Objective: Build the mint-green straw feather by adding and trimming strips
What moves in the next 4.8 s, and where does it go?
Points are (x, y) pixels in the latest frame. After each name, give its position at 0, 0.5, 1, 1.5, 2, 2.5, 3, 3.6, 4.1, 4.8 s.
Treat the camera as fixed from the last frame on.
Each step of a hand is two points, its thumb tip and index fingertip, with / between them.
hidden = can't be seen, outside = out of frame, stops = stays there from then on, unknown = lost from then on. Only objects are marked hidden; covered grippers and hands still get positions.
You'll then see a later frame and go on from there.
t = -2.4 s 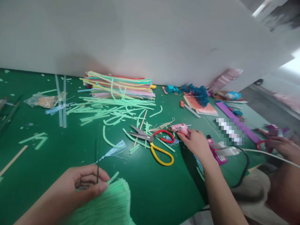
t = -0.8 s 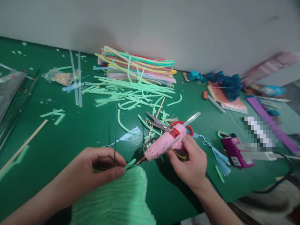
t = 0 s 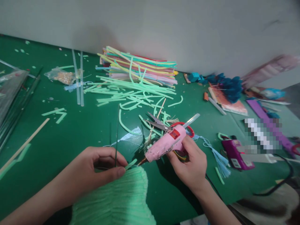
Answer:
pink hot glue gun: (167, 142) (168, 143) (168, 142) (165, 143) (166, 142) (165, 143) (195, 124) (228, 129) stops
mint-green pipe-cleaner feather: (114, 200) (114, 200) (114, 200) (114, 202) (113, 202) (113, 202) (112, 202) (115, 211) (116, 204) (121, 204)
left hand: (127, 169)/(124, 168) (127, 170)/(125, 168) (127, 170)/(124, 169) (128, 169)/(125, 169) (128, 169)/(125, 170) (128, 170)/(125, 170) (127, 170)/(124, 171) (128, 183)/(124, 179) (128, 172)/(126, 172) (129, 173)/(130, 170)
right hand: (169, 147)/(172, 147) (168, 147)/(173, 148) (168, 147)/(174, 147) (166, 148)/(172, 148) (166, 146)/(171, 148) (165, 147)/(171, 149) (189, 132)/(198, 134) (142, 194)/(143, 193) (137, 180)/(140, 184) (138, 181)/(142, 185)

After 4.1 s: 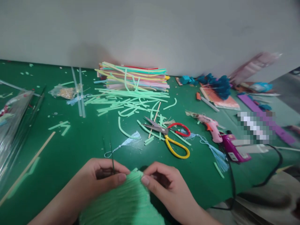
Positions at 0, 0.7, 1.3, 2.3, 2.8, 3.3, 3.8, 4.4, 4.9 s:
mint-green pipe-cleaner feather: (122, 204) (127, 203) (125, 209) (123, 212) (123, 212) (122, 213) (122, 214) (121, 215) (120, 217)
left hand: (131, 174)/(129, 174) (132, 174)/(133, 172) (130, 186)/(130, 178) (130, 179)/(126, 162) (130, 181)/(128, 166) (131, 180)/(130, 167) (134, 184)/(133, 169) (133, 182)/(127, 152) (131, 185)/(127, 154)
right hand: (139, 181)/(143, 185) (140, 181)/(145, 184) (136, 190)/(143, 184) (136, 183)/(139, 185) (133, 186)/(138, 185) (131, 189)/(137, 184) (131, 181)/(136, 186) (132, 185)/(135, 186) (135, 186)/(134, 186)

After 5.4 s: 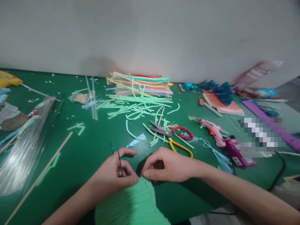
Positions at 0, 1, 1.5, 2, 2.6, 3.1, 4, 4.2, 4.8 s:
mint-green pipe-cleaner feather: (130, 207) (130, 208) (131, 210) (131, 210) (131, 210) (136, 204) (144, 205) stops
left hand: (140, 178)/(135, 155) (142, 181)/(136, 156) (143, 184)/(138, 159) (142, 182)/(136, 159) (140, 163)/(136, 158) (131, 171)/(130, 178) (139, 180)/(136, 183) stops
right hand: (145, 180)/(142, 181) (147, 183)/(146, 183) (148, 187)/(147, 185) (148, 189)/(148, 183) (145, 179)/(145, 181) (149, 167)/(151, 171) (159, 182)/(158, 180) (160, 181)/(159, 179) (161, 183)/(159, 179)

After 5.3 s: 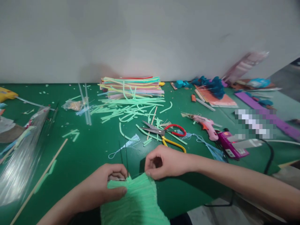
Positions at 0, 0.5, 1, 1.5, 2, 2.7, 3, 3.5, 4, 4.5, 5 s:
mint-green pipe-cleaner feather: (133, 204) (133, 203) (135, 185) (102, 132) (102, 133) (101, 137) (99, 134) (96, 134) (108, 128) (95, 136) (78, 134)
left hand: (126, 191)/(127, 184) (133, 184)/(126, 186) (123, 160)/(126, 161) (62, 133)/(82, 130) (90, 140)/(92, 128) (93, 141)/(94, 132) (95, 140)/(95, 137) (96, 151)/(94, 146) (116, 155)/(112, 152) (100, 142)/(96, 133) (79, 139)/(69, 127)
right hand: (149, 177)/(148, 177) (149, 178)/(149, 178) (144, 155)/(147, 157) (128, 122)/(124, 121) (131, 154)/(118, 141) (117, 160)/(118, 163) (113, 166)/(113, 167) (125, 163)/(125, 163) (127, 148)/(122, 160) (125, 149)/(121, 162) (143, 124)/(138, 125)

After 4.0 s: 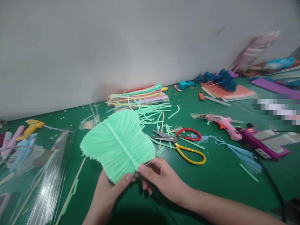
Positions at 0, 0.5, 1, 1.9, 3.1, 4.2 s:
mint-green pipe-cleaner feather: (120, 144) (108, 153) (94, 152) (101, 157) (102, 154) (106, 156)
left hand: (130, 171)/(127, 167) (114, 159)/(109, 149) (96, 158)/(86, 147) (88, 155)/(92, 148) (87, 153)/(94, 148) (89, 153)/(94, 150)
right hand: (140, 164)/(137, 176) (138, 165)/(136, 178) (152, 137)/(147, 137) (140, 126)/(139, 122) (113, 187)/(105, 190) unknown

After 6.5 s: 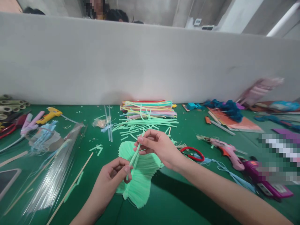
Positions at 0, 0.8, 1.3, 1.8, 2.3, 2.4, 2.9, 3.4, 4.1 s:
curved mint-green strip: (137, 156) (178, 130) stops
straight mint-green strip: (134, 157) (140, 147) (143, 142) (134, 182) (122, 189) (121, 191) (119, 191) (122, 192) (121, 194)
left hand: (131, 164)/(131, 172) (134, 140)/(135, 138) (135, 139)/(135, 143) (121, 177)/(119, 186) (111, 193)/(110, 194) (110, 195)/(111, 190) (112, 199)/(114, 188) (117, 201)/(123, 191) (113, 186)/(110, 172)
right hand: (139, 138)/(143, 142) (179, 120)/(180, 114) (149, 145)/(146, 137) (152, 181)/(150, 189) (134, 194)/(130, 198) (136, 191)/(132, 196) (133, 194)/(128, 201) (132, 195)/(128, 199) (134, 206)/(128, 204)

